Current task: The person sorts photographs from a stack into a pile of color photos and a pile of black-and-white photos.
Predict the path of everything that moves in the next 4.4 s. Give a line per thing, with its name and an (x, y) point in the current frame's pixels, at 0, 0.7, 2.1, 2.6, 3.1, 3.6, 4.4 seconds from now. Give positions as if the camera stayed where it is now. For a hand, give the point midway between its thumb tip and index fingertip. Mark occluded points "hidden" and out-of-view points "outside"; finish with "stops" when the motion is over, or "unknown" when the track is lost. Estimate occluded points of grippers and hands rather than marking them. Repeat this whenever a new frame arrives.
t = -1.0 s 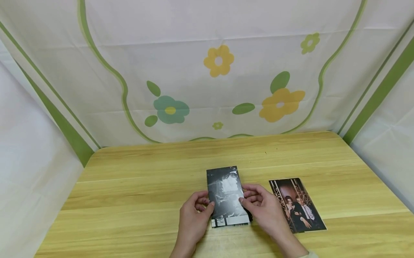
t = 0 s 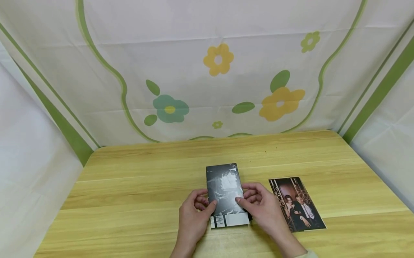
dark black-and-white photo: (224, 191) (224, 191) (220, 190) (222, 189) (208, 190) (169, 200) (157, 205)
left hand: (213, 199) (215, 197) (210, 195) (212, 195) (192, 194) (150, 202) (138, 209)
right hand: (239, 195) (237, 196) (238, 195) (238, 194) (223, 198) (182, 209) (168, 216)

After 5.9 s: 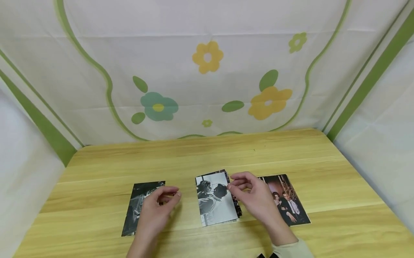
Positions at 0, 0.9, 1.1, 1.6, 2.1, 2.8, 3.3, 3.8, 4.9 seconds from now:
light black-and-white photo of a couple: (216, 199) (216, 199) (216, 199) (216, 199) (216, 199) (216, 198) (215, 197) (215, 197) (212, 191)
left hand: (179, 193) (197, 199) (200, 203) (205, 203) (205, 203) (203, 200) (200, 197) (201, 198) (196, 193)
right hand: (229, 184) (231, 192) (230, 194) (226, 197) (227, 198) (226, 197) (226, 196) (226, 195) (223, 188)

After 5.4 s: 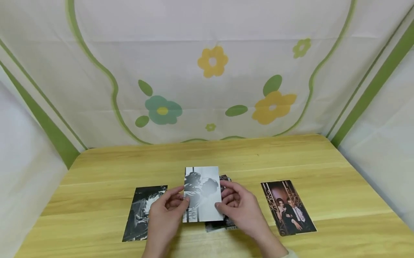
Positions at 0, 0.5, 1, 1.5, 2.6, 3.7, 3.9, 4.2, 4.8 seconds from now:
light black-and-white photo of a couple: (202, 194) (169, 202) (141, 213) (146, 213) stops
left hand: (187, 194) (152, 204) (122, 216) (128, 215) (194, 202) (205, 207) stops
right hand: (217, 195) (185, 204) (155, 219) (158, 220) (226, 190) (232, 197) (231, 199) stops

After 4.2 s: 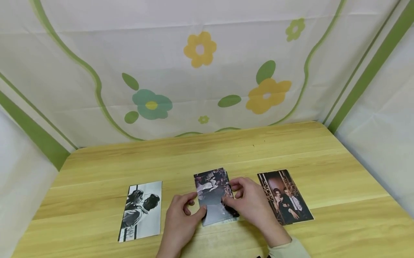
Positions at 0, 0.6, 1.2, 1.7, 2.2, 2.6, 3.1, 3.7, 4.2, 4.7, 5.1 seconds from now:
purple-toned color photo with flowers: (215, 198) (215, 198) (214, 197) (214, 197) (214, 195) (214, 194) (214, 193) (212, 191) (212, 191) (212, 190) (210, 188)
left hand: (203, 202) (204, 204) (203, 200) (202, 200) (201, 200) (201, 200) (202, 200) (201, 199) (200, 198) (197, 196) (192, 192)
right hand: (226, 194) (227, 194) (225, 194) (225, 194) (226, 193) (226, 193) (224, 192) (224, 189) (223, 189) (223, 187) (221, 184)

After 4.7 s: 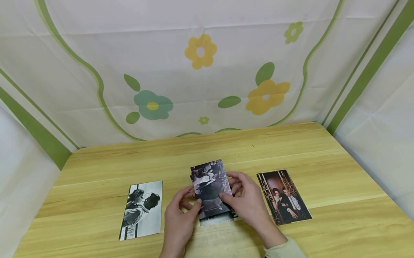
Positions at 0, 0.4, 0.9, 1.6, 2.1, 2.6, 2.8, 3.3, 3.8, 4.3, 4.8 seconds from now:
purple-toned color photo with flowers: (212, 188) (210, 186) (210, 187) (253, 186) (281, 190) (285, 195) (285, 196) (284, 201) stops
left hand: (197, 196) (192, 191) (194, 191) (241, 192) (273, 198) (275, 203) (276, 206) (273, 205) (214, 198) (186, 194) (191, 196)
right hand: (222, 186) (221, 183) (224, 183) (269, 185) (301, 191) (302, 196) (302, 197) (301, 195) (261, 178) (234, 178) (235, 180)

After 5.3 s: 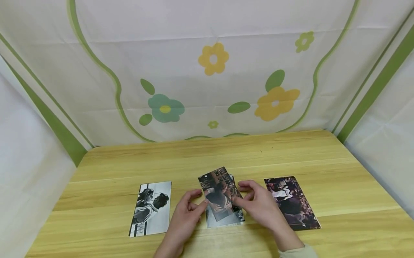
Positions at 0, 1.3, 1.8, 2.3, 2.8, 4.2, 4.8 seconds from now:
brown-toned color photo: (221, 193) (216, 194) (214, 197) (214, 198) (221, 201) (220, 195) (218, 188)

